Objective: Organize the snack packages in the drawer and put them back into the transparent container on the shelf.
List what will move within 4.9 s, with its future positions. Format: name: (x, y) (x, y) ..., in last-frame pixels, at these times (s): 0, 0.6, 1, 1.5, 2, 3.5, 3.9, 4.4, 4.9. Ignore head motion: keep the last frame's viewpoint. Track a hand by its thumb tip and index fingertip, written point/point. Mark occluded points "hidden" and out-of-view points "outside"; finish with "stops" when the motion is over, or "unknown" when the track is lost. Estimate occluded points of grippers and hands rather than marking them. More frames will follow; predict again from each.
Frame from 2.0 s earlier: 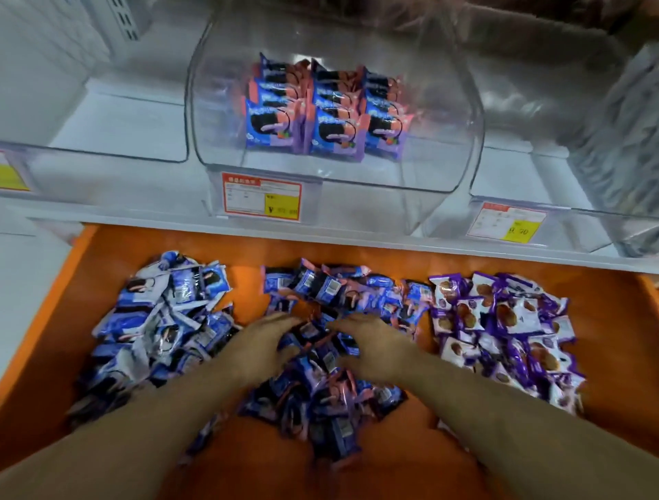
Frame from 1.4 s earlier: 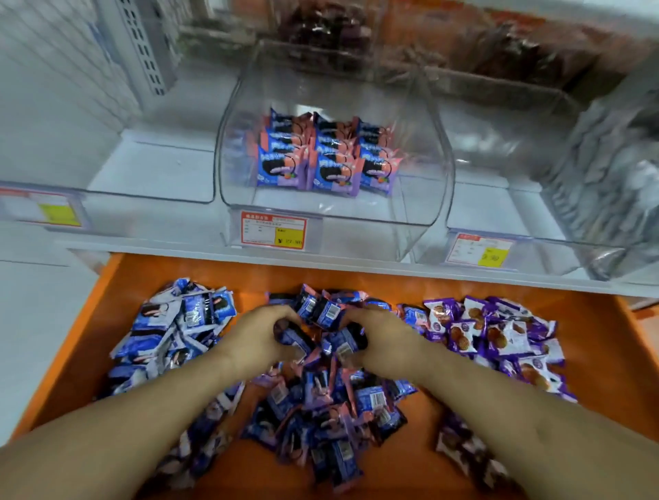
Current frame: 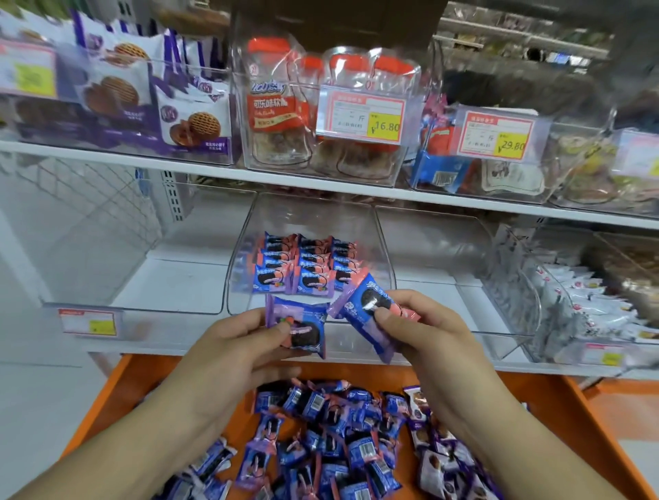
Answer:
blue-pink cookie packet: (297, 326) (298, 328) (308, 331) (310, 300) (353, 278) (345, 283) stops
blue-pink cookie packet: (371, 312) (363, 325) (338, 356) (320, 320) (352, 292) (344, 298) stops
blue-pink cookie packet: hidden hidden hidden hidden hidden (278, 425) (267, 427) (283, 416) (300, 354)
blue-pink cookie packet: hidden hidden hidden hidden hidden (362, 440) (362, 450) (351, 420) (355, 363)
left hand: (286, 329)/(299, 327) (295, 331)/(294, 310) (310, 338)/(314, 316) (327, 340)/(321, 297) (357, 301)/(354, 268) (304, 442)/(303, 411) (279, 439)/(269, 413) (285, 442)/(291, 399) (302, 374)/(298, 320)
right hand: (374, 318)/(371, 317) (374, 333)/(376, 316) (341, 362)/(353, 339) (356, 315)/(353, 283) (387, 288)/(390, 253) (356, 444)/(347, 402) (363, 458)/(358, 430) (357, 416)/(351, 412) (365, 386)/(356, 376)

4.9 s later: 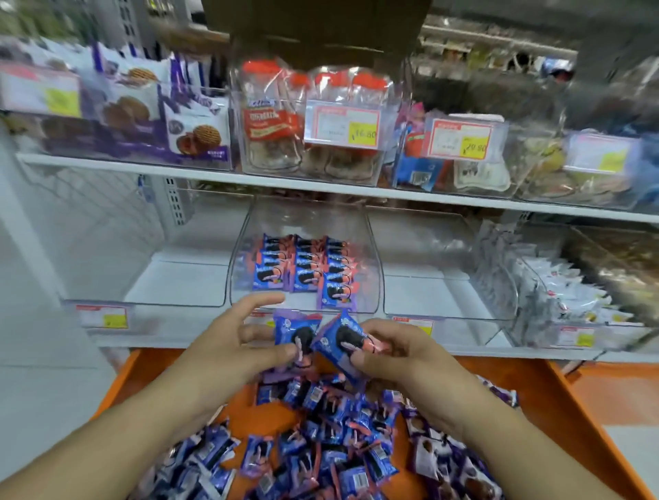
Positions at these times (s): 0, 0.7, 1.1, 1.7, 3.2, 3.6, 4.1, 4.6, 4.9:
blue-pink cookie packet: (295, 336) (286, 309) (317, 293) (346, 287) (341, 302) (341, 302) (341, 302) hidden hidden
blue-pink cookie packet: (345, 343) (312, 314) (327, 313) (346, 301) (342, 320) (342, 320) (342, 320) hidden hidden
blue-pink cookie packet: hidden hidden hidden hidden (260, 441) (260, 444) (280, 392) (308, 329) (296, 309)
blue-pink cookie packet: hidden hidden hidden hidden (375, 452) (381, 456) (350, 390) (348, 313) (357, 281)
left hand: (297, 352)/(292, 306) (314, 325)/(307, 298) (332, 333)/(325, 278) (350, 310)/(347, 282) (273, 454)/(269, 420) (262, 455)/(269, 433) (290, 416)/(288, 381) (317, 350)/(307, 315) (316, 316)/(301, 294)
right hand: (353, 360)/(345, 353) (315, 327)/(326, 296) (331, 327)/(336, 294) (385, 286)/(385, 254) (375, 473)/(362, 423) (375, 481)/(371, 444) (334, 417)/(329, 380) (336, 332)/(337, 304) (363, 295)/(356, 285)

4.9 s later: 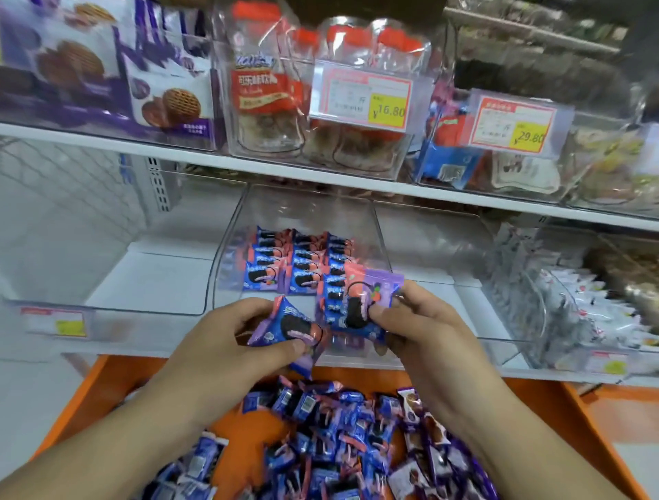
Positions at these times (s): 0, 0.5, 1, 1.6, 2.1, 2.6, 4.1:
blue-pink cookie packet: (289, 332) (283, 324) (274, 320) (259, 269) (259, 280) (263, 268) (263, 268)
blue-pink cookie packet: (368, 300) (333, 328) (304, 326) (263, 281) (255, 294) (259, 284) (259, 284)
left hand: (314, 342)/(296, 308) (309, 344)/(305, 309) (295, 355)/(293, 297) (232, 295)/(214, 224) (225, 292)/(210, 226) (243, 342)/(253, 293) (267, 419)/(272, 393)
right hand: (374, 317)/(364, 302) (328, 347)/(345, 328) (301, 353)/(299, 289) (262, 297)/(266, 266) (255, 306)/(255, 270) (278, 328)/(276, 302) (327, 421)/(314, 376)

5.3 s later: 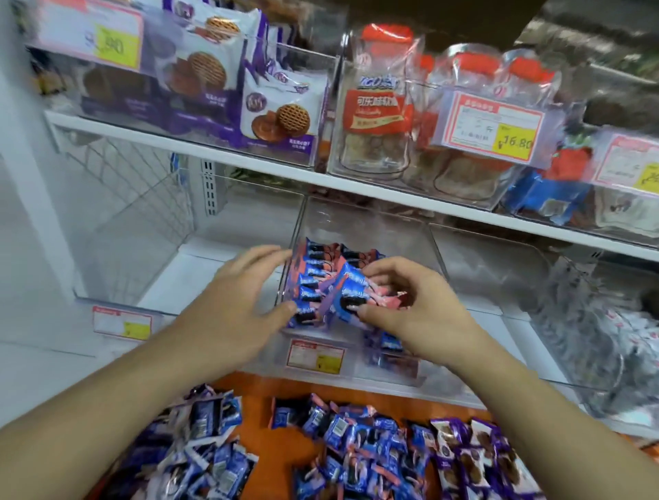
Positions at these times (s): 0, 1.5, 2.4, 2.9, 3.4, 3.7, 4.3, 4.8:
blue-pink cookie packet: (358, 299) (309, 328) (297, 306) (297, 306) hidden hidden hidden hidden
blue-pink cookie packet: hidden hidden hidden outside (380, 419) (367, 368) (278, 294) (271, 291)
blue-pink cookie packet: hidden hidden outside outside (424, 405) (419, 383) (351, 308) (314, 328)
left hand: (299, 301)/(297, 246) (288, 304)/(292, 247) outside/(301, 497) outside/(294, 498) (389, 431)/(381, 399) (389, 396)/(379, 363) (270, 303)/(281, 284) (264, 298)/(275, 278)
right hand: (358, 312)/(364, 279) (322, 333)/(323, 329) outside/(374, 495) outside/(369, 487) (425, 412)/(413, 373) (415, 393)/(408, 369) (353, 315)/(355, 292) (325, 328)/(315, 317)

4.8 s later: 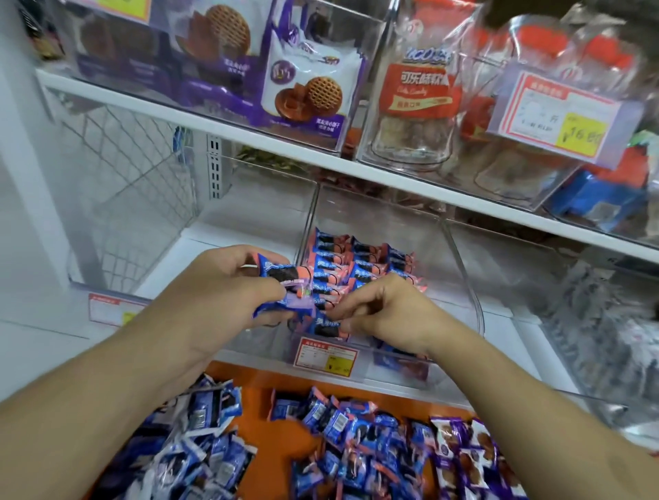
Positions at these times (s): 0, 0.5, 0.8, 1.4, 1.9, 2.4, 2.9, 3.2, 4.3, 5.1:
blue-pink cookie packet: (285, 287) (286, 285) (286, 285) (288, 283) (343, 305) (377, 296) (365, 303) (364, 302) stops
blue-pink cookie packet: (326, 326) (314, 325) (315, 326) (306, 323) hidden hidden hidden hidden (321, 324) (321, 324)
blue-pink cookie packet: hidden hidden hidden hidden hidden hidden hidden hidden (312, 472) (356, 443)
blue-pink cookie packet: hidden hidden hidden hidden hidden hidden hidden hidden (379, 450) (417, 444)
left hand: (277, 293)/(289, 272) (277, 293)/(289, 272) (276, 292)/(288, 271) (279, 290)/(290, 273) (334, 312)/(349, 285) (373, 302)/(386, 278) (358, 303)/(367, 287) (362, 311)/(367, 288) (322, 490)/(314, 461) (368, 483)/(369, 414)
right hand: (338, 327)/(328, 315) (332, 327)/(321, 318) (335, 334)/(326, 321) (323, 332)/(313, 326) (369, 314)/(366, 288) (456, 323)/(454, 284) (461, 326)/(454, 293) (462, 325)/(455, 295) (377, 466)/(377, 430) (444, 443)/(425, 433)

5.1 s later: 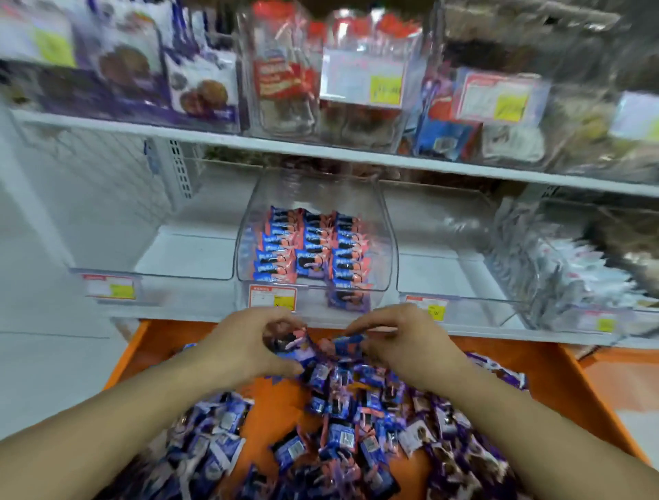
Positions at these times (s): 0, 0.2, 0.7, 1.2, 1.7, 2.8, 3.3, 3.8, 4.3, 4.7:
blue-pink cookie packet: (295, 348) (299, 318) (289, 273) (294, 276) (287, 278) (318, 249) (317, 263) (312, 262) stops
blue-pink cookie packet: (345, 345) (347, 300) (330, 274) (328, 287) (311, 276) (320, 260) (316, 278) stops
left hand: (304, 372)/(305, 329) (308, 343)/(306, 292) (299, 294)/(300, 250) (296, 297)/(301, 263) (315, 291)/(304, 257) (320, 271)/(324, 241) (318, 284)/(326, 250) (318, 282)/(320, 252) (337, 344)/(336, 338) (295, 440)/(295, 412)
right hand: (367, 342)/(349, 335) (372, 299)/(360, 291) (338, 285)/(343, 264) (337, 296)/(330, 259) (327, 283)/(348, 297) (376, 249)/(375, 223) (376, 251)/(375, 222) (378, 255)/(375, 226) (360, 336)/(349, 315) (350, 426)/(343, 399)

